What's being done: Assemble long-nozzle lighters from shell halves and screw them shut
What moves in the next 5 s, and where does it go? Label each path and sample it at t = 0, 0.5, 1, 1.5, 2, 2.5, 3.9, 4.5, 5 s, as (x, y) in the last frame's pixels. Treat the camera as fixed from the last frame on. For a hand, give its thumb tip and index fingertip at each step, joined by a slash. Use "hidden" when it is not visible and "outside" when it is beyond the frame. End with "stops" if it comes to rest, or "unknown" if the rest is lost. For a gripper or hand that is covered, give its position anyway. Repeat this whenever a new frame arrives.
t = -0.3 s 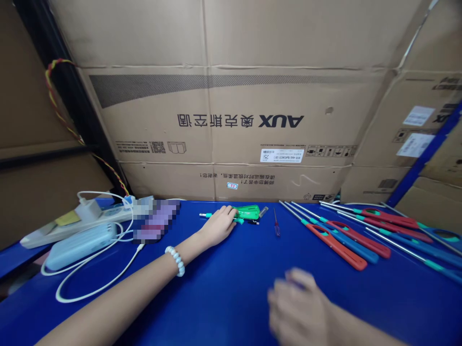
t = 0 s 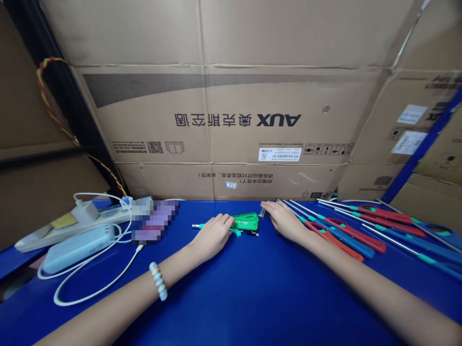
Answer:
green lighter shell half (cover): (244, 223) (247, 257) (244, 240) (242, 232) (238, 229) stops
green lighter shell half (base): (246, 216) (247, 241) (245, 251) (245, 251) (246, 245) (247, 246) (244, 242) stops
metal nozzle with teal collar and wires: (204, 227) (198, 251) (224, 258) stops
small translucent gas tank: (263, 211) (265, 235) (274, 248) (275, 253) (276, 253) (278, 253) (265, 254) (268, 255) (259, 259)
teal plastic trigger: (237, 233) (237, 267) stops
left hand: (229, 230)/(233, 229) (227, 255)/(233, 257) (223, 236)/(227, 242) (228, 230)/(231, 237) (235, 243)/(236, 248) (244, 229)/(244, 232) (255, 261)/(255, 270) (260, 258)/(258, 272) (252, 255)/(249, 270)
right hand: (272, 213)/(258, 209) (267, 232)/(264, 238) (273, 252)/(273, 253) (271, 256)/(271, 252) (259, 249)/(256, 244) (275, 260)/(279, 255) (249, 261)/(257, 258) (255, 253)/(264, 265) (257, 261)/(254, 264)

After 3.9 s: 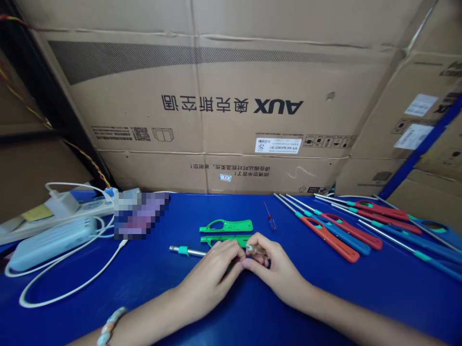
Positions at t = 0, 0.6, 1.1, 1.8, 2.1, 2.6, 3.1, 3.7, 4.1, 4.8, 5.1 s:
metal nozzle with teal collar and wires: (195, 253) (195, 253) (195, 253) (189, 252) (189, 251) (189, 251) (178, 250) (189, 251) (186, 251) stops
small translucent gas tank: (257, 254) (259, 254) (251, 258) (245, 260) (245, 261) (244, 262) (251, 245) (258, 236) stops
left hand: (246, 260)/(246, 270) (251, 257)/(248, 271) (243, 253)/(238, 270) (239, 254)/(236, 269) (236, 257)/(234, 271) (235, 260)/(234, 275) (232, 239)/(233, 247) (232, 256)/(243, 263) (229, 253)/(236, 263) (232, 252)/(233, 263) (231, 249)/(233, 256)
right hand: (240, 260)/(248, 256) (246, 252)/(255, 264) (249, 260)/(245, 262) (250, 261)/(239, 259) (248, 260)/(239, 261) (246, 262)/(238, 261) (253, 245)/(244, 248) (253, 239)/(254, 239) stops

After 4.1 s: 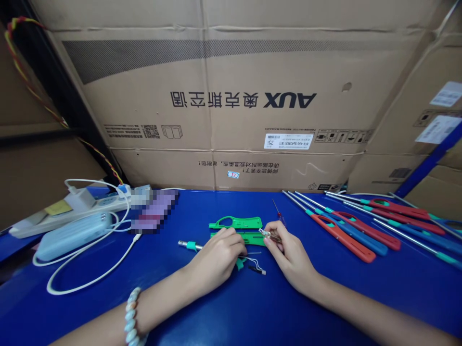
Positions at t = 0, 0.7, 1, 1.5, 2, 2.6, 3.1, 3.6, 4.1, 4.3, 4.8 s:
small translucent gas tank: (270, 235) (269, 236) (270, 236) (267, 237) (265, 247) (264, 249) (264, 249) (263, 249) (262, 251) stops
left hand: (240, 249)/(247, 259) (243, 249)/(244, 259) (242, 246)/(244, 253) (248, 242)/(253, 251) (248, 247)/(247, 255) (246, 250)/(246, 258) stops
right hand: (265, 238)/(265, 237) (263, 239)/(262, 238) (264, 239)/(263, 238) (263, 241)/(262, 243) (261, 249)/(260, 253) (261, 251)/(260, 255) (261, 251)/(260, 256) (260, 252)/(260, 256) (259, 253)/(258, 258) stops

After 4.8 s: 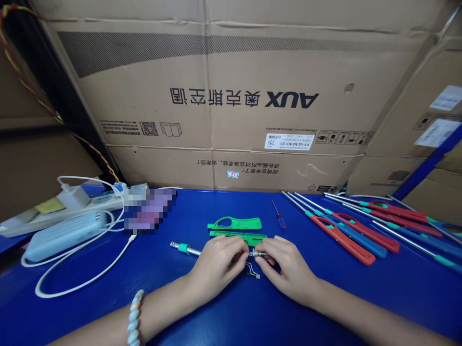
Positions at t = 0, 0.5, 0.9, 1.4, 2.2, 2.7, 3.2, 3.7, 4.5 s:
green lighter shell half (base): (245, 237) (245, 237) (245, 237) (245, 237) (245, 237) (245, 237) (239, 240) (241, 248) (243, 253)
metal nozzle with teal collar and wires: (193, 251) (193, 250) (196, 250) (195, 250) (198, 251) (192, 251) (209, 261) (209, 261) (214, 263)
left hand: (247, 252)/(246, 261) (247, 252)/(244, 263) (248, 254)/(244, 265) (249, 253)/(246, 260) (247, 256)/(247, 264) (247, 248)/(249, 250) (223, 231)/(226, 232) (224, 248)/(225, 251) (210, 267)/(221, 263)
right hand: (258, 257)/(258, 263) (258, 258)/(255, 263) (257, 261)/(256, 265) (257, 260)/(256, 264) (257, 261)/(256, 268) (258, 251)/(257, 256) (259, 251)/(257, 255) (260, 252)/(259, 258) (259, 249)/(251, 249)

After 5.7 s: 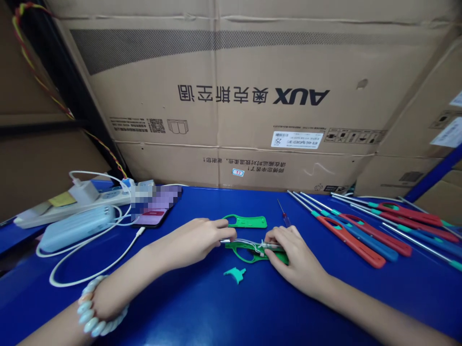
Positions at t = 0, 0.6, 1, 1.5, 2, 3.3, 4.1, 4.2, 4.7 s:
metal nozzle with teal collar and wires: (224, 240) (227, 244) (227, 244) (230, 248) (230, 248) (182, 250) (193, 248) stops
left hand: (218, 238)/(229, 245) (220, 240)/(228, 247) (220, 240)/(227, 247) (221, 245)/(230, 251) (221, 245)/(229, 251) (229, 253)/(228, 260) (242, 247)/(251, 249) (240, 243)/(250, 248) (239, 243)/(247, 253)
right hand: (270, 247)/(269, 250) (270, 248)/(269, 251) (271, 248)/(270, 250) (272, 245)/(272, 248) (274, 249)/(269, 253) (277, 252)/(273, 256) (273, 253)/(258, 249) stops

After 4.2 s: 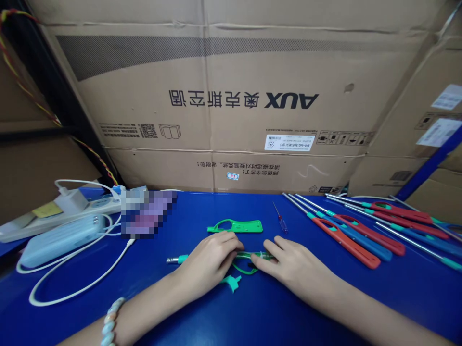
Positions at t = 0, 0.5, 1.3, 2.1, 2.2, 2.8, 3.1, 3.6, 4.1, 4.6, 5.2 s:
metal nozzle with teal collar and wires: (183, 259) (181, 260) (183, 259) (188, 258) (188, 258) (189, 256) (193, 256) (191, 262) (187, 264) (175, 274) (174, 275)
left hand: (235, 250)/(245, 254) (234, 250)/(242, 260) (235, 254)/(241, 262) (231, 250)/(243, 259) (231, 249)/(241, 259) (225, 254)/(242, 257) (241, 259)/(244, 260) (236, 263)/(246, 260) (236, 263)/(247, 267) (236, 256)/(246, 264) (237, 256)/(246, 262)
right hand: (268, 260)/(254, 257) (266, 260)/(256, 257) (265, 260)/(256, 257) (265, 258)/(255, 258) (266, 258)/(254, 259) (266, 258)/(254, 260) (263, 262)/(258, 263) (270, 267)/(259, 268) (262, 269)/(259, 270) (263, 263)/(260, 268) (262, 258)/(256, 261)

